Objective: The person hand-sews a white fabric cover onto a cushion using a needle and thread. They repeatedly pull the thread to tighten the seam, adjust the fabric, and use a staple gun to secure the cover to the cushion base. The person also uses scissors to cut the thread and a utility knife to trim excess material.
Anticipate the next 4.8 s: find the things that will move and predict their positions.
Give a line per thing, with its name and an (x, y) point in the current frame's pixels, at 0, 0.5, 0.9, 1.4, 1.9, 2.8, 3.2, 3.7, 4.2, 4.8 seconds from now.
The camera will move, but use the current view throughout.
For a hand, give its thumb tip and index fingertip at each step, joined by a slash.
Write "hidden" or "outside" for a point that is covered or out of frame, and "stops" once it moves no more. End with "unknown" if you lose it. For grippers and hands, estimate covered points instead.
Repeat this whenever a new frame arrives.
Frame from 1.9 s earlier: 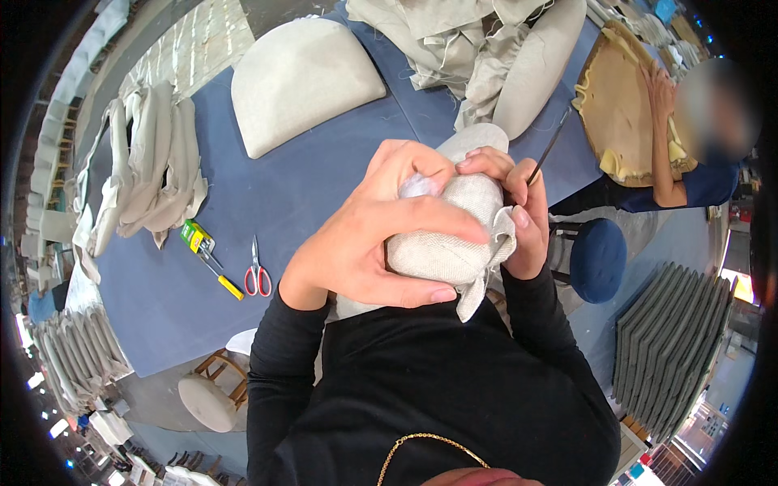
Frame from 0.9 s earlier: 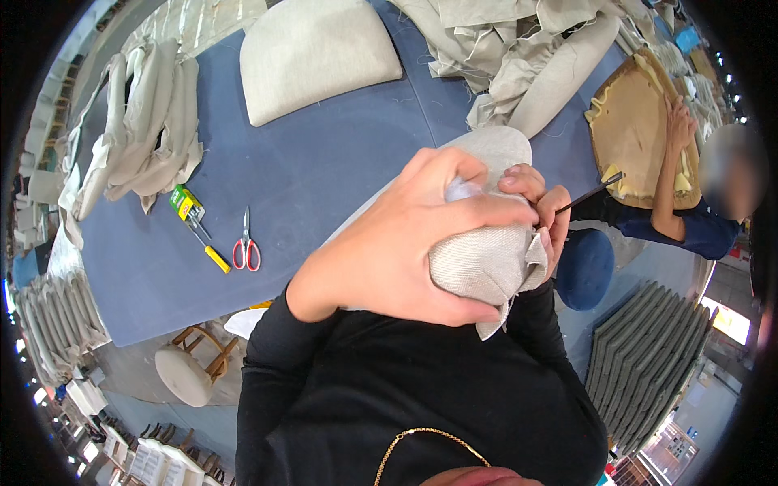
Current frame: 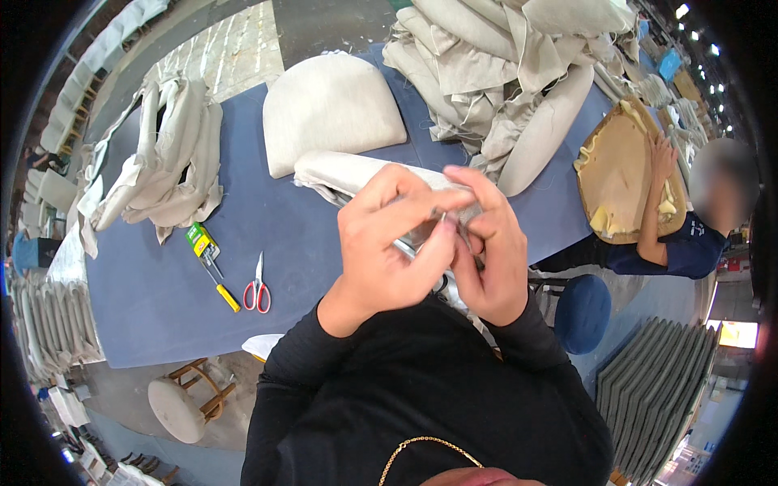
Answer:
beige fabric-covered cushion with black base: (407, 219) (401, 224) (379, 222) (385, 212) (399, 215) (408, 245) (412, 245) (405, 246) (398, 251) (409, 244)
long metal upholstery needle: (444, 221) (314, 231) (426, 240) (426, 230) (409, 259) (410, 296) hidden hidden hidden (378, 335)
left hand: (446, 229)/(453, 187) (290, 214)/(314, 210) (422, 248)/(428, 251) (425, 234)/(430, 241) (408, 265)/(407, 265) (409, 305)/(401, 302) (404, 308)/(403, 298) (398, 312)/(395, 299) (396, 322)/(395, 312) (364, 336)/(363, 331)
right hand: (451, 236)/(466, 223) (452, 253)/(443, 210) (455, 200)/(454, 187) (454, 212)/(456, 200) (461, 294)/(458, 216) (458, 336)/(460, 257) (454, 337)/(460, 265) (449, 338)/(454, 264) (449, 344)/(453, 271) (465, 324)/(472, 278)

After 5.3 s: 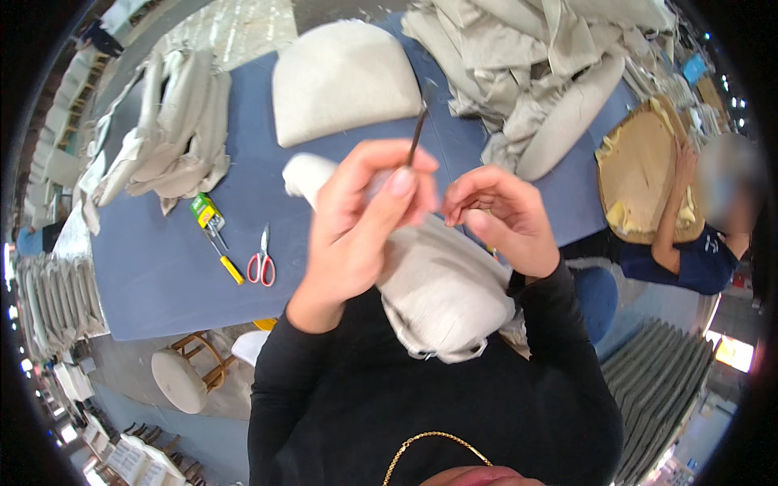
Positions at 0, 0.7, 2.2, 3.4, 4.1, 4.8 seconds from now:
beige fabric-covered cushion with black base: (425, 267) (425, 267) (448, 206) (413, 176) (408, 171) (407, 189)
long metal upholstery needle: (413, 148) (308, 110) (344, 240) (456, 184) (446, 195) (416, 217)
small wad of white stuffing: (383, 185) (434, 171) (435, 187) hidden hidden hidden
left hand: (403, 177)/(424, 166) (342, 124)/(344, 106) (439, 186)/(424, 177) (447, 195)/(446, 184) (438, 201)/(432, 197) (408, 221)/(407, 218)
right hand: (464, 220)/(453, 195) (435, 179)/(427, 165) (499, 232)/(507, 193) (487, 149)/(497, 134) (497, 150)/(504, 119) (455, 252)/(478, 174)

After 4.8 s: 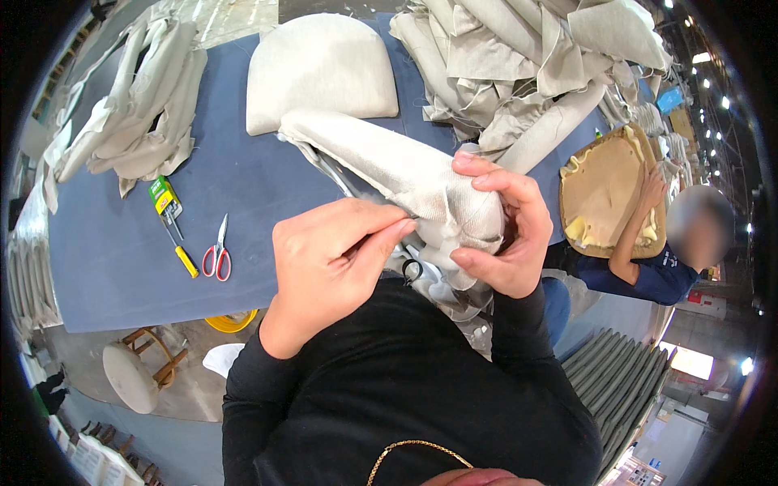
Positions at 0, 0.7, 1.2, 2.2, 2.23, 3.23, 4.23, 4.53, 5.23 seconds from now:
beige fabric-covered cushion with black base: (407, 188) (398, 213) (396, 213) (397, 216) (397, 216) (432, 229) (453, 288) (434, 286) (441, 280)
long metal upholstery needle: (407, 219) (400, 288) (394, 285) hidden hidden (347, 167) (496, 212) (489, 209) (496, 210)
left hand: (398, 222)/(398, 219) (390, 292)/(386, 283) (385, 288)/(379, 279) (394, 294)/(392, 283) (393, 295)/(392, 283) (333, 181)/(334, 182) (462, 296)/(495, 262) (435, 318)/(483, 267) (455, 305)/(487, 265)
right hand: (442, 257)/(476, 181) (427, 308)/(463, 241) (427, 311)/(457, 248) (423, 312)/(461, 255) (423, 312)/(462, 255) (458, 310)/(495, 243) (540, 226)/(495, 201) (531, 218)/(482, 197) (533, 216)/(485, 194)

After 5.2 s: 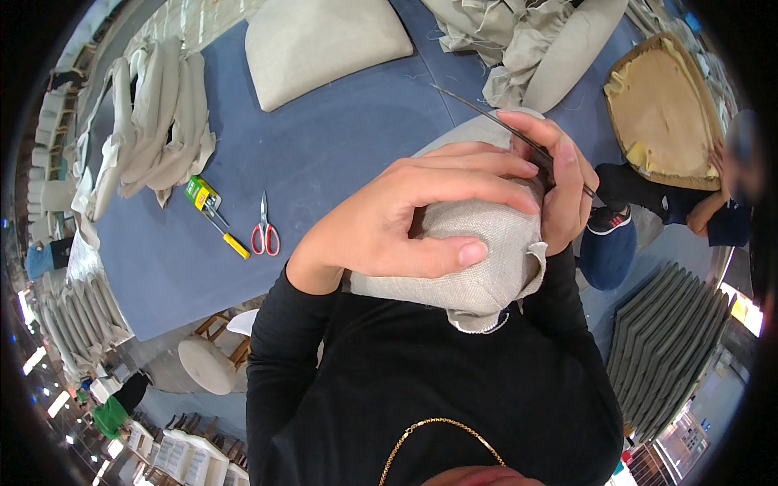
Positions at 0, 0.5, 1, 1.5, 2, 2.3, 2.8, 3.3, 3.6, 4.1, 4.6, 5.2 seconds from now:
beige fabric-covered cushion with black base: (462, 233) (457, 231) (456, 233) (467, 203) (463, 184) (450, 149) (414, 188) (404, 240) (400, 256) (372, 277) (372, 277) (386, 239)
long metal upholstery needle: (523, 137) (521, 126) (519, 123) (528, 122) (516, 81) (569, 81) (616, 86) (450, 168) (429, 196) (351, 231) (207, 269) (330, 285)
left hand: (473, 267)/(519, 208) (480, 236)/(526, 190) (488, 225)/(529, 188) (458, 302)/(476, 217) (459, 263)/(455, 138) (335, 211)/(330, 194) (330, 251)/(289, 199) (389, 300)/(360, 227) (354, 328)/(320, 238) (333, 245)/(344, 227) (223, 268)/(224, 260) (371, 268)/(311, 239)
right hand: (570, 139)/(507, 119) (572, 128)/(507, 112) (569, 125)/(507, 109) (569, 121)/(517, 111) (545, 75)/(508, 74) (569, 49)/(553, 39) (638, 86)/(626, 82) (467, 150)/(444, 175) (431, 177)/(430, 210) (352, 230)/(331, 179) (366, 195)/(348, 196) (409, 243)/(380, 191)

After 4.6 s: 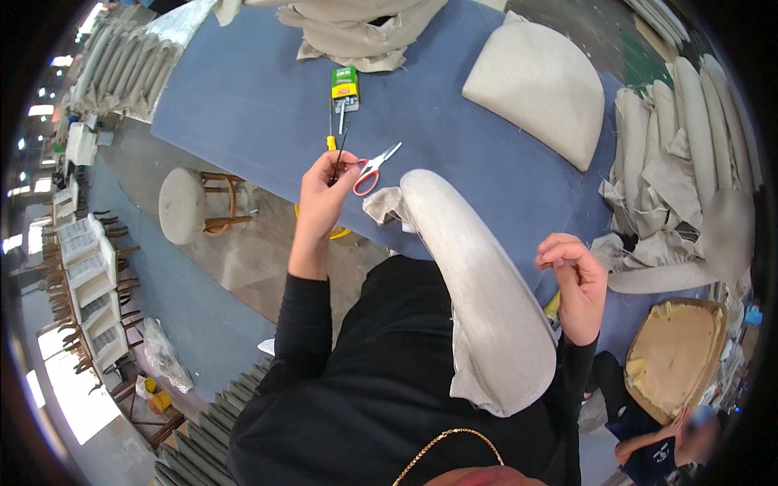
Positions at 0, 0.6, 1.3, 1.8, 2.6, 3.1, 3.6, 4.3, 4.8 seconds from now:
beige fabric-covered cushion with black base: (480, 292) (524, 292) (546, 299) (566, 275) (570, 271) (562, 239) (527, 202) (533, 200) (593, 263)
long metal upholstery needle: (339, 156) (512, 304) (539, 336) (608, 332) (628, 321) (638, 216) (528, 64) (515, 81) hidden
left hand: (358, 171)/(360, 166) (512, 306)/(518, 256) (525, 327)/(533, 278) (581, 318)/(619, 272) (596, 304)/(629, 271) (629, 223)/(642, 200) (529, 82)/(536, 74) (501, 87)/(498, 68) (614, 281)/(635, 233)
right hand: (557, 262)/(550, 252) (609, 331)/(604, 288) (615, 347)/(610, 305) (622, 295)/(618, 266) (598, 308)/(625, 255) (624, 244)/(639, 206) (535, 252)/(538, 236) (485, 339)/(479, 344) (558, 346)/(571, 343)

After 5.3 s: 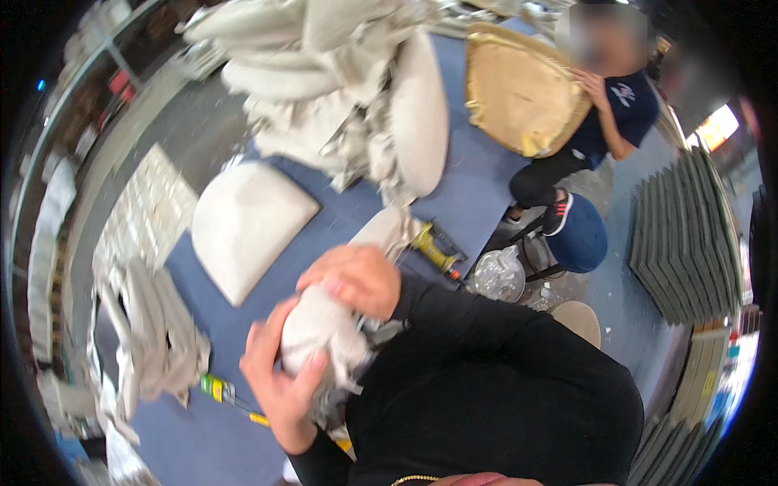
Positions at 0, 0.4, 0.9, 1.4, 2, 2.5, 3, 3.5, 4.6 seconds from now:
beige fabric-covered cushion with black base: (340, 310) (339, 310) (352, 311) (322, 285) (325, 298) (301, 319) (282, 327) (289, 304) (276, 314)
yellow-handled screwdriver: (252, 416) (252, 416) (252, 416) (252, 416) (252, 416) (255, 415) (256, 378) (293, 340) (308, 342)
left hand: (331, 353)/(293, 304) (319, 406)/(283, 357) (307, 372)/(298, 366) (289, 367)/(285, 363) (301, 393)/(289, 394) (271, 412)/(267, 413) (293, 384)/(278, 366) (315, 357)/(295, 341) (320, 356)/(327, 342)
right hand: (326, 287)/(314, 285) (321, 333)/(303, 327) (395, 239)/(360, 253) (383, 197)/(371, 196) (352, 218)/(335, 165) (305, 247)/(279, 201) (281, 256)/(261, 233) (293, 248)/(269, 221) (284, 258)/(256, 237)

